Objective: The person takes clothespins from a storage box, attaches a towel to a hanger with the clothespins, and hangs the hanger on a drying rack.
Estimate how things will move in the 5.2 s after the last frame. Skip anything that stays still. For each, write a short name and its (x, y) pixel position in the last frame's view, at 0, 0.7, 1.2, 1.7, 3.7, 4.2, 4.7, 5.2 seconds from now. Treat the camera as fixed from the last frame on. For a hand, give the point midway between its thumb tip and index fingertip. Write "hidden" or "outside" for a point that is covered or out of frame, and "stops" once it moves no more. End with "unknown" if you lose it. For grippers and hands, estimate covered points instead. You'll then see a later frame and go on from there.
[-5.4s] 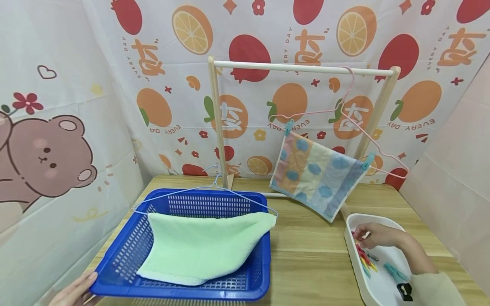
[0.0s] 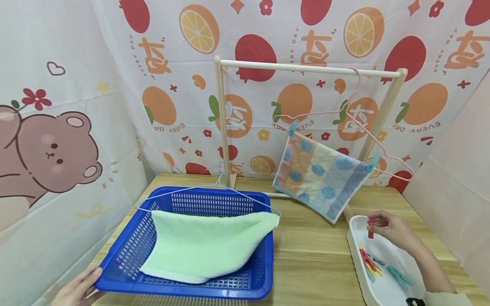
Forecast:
blue wire hanger: (217, 187) (217, 187) (217, 187) (217, 187) hidden (210, 174) stops

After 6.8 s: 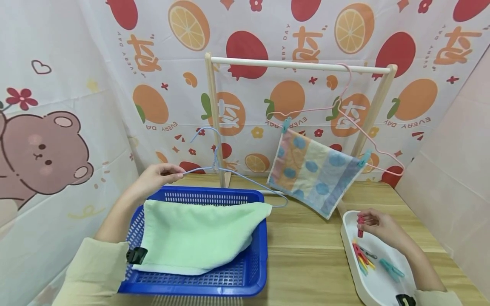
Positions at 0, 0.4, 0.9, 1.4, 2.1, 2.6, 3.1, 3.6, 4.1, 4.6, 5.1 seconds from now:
blue wire hanger: (215, 169) (214, 169) (213, 169) (217, 167) (214, 160) (212, 155) (208, 149) (208, 147) (206, 147) (207, 144) (205, 138)
light green towel: (197, 236) (196, 235) (196, 235) (199, 232) (200, 226) (199, 222) (199, 214) (200, 213) (199, 214) (199, 213) (199, 209)
red clothespin: (360, 226) (361, 226) (361, 226) (360, 226) (359, 223) (360, 220) (357, 216) (348, 207) (332, 201) (317, 194) (304, 184)
left hand: (170, 173) (168, 173) (167, 173) (171, 171) (166, 164) (161, 160) (156, 155) (157, 154) (156, 155) (156, 152) (154, 147)
right hand: (346, 222) (347, 221) (347, 221) (346, 221) (346, 218) (347, 216) (346, 211) (337, 205) (322, 198) (306, 191) (295, 183)

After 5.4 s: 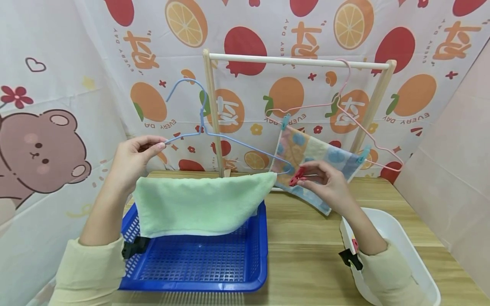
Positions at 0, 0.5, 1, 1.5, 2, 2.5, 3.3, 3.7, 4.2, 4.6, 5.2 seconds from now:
blue wire hanger: (203, 133) (205, 132) (207, 134) (208, 135) (208, 136) (210, 136) (212, 139) stops
red clothespin: (296, 177) (287, 172) (281, 172) (278, 173) (279, 174) (278, 170) (275, 177) (273, 177) (273, 176) (274, 177) (273, 181)
right hand: (289, 176) (281, 173) (273, 174) (269, 173) (270, 172) (266, 169) (263, 175) (260, 174) (261, 172) (262, 174) (274, 183)

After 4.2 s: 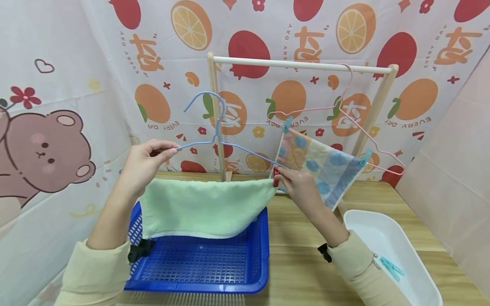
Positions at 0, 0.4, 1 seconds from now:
right hand: (263, 174) (264, 175) (277, 184)

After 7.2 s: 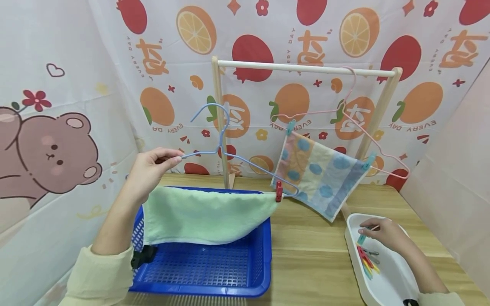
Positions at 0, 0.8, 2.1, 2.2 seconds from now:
teal clothespin: (362, 238) (362, 228) (363, 223) (363, 223)
right hand: (348, 231) (349, 221) (352, 215) (352, 215)

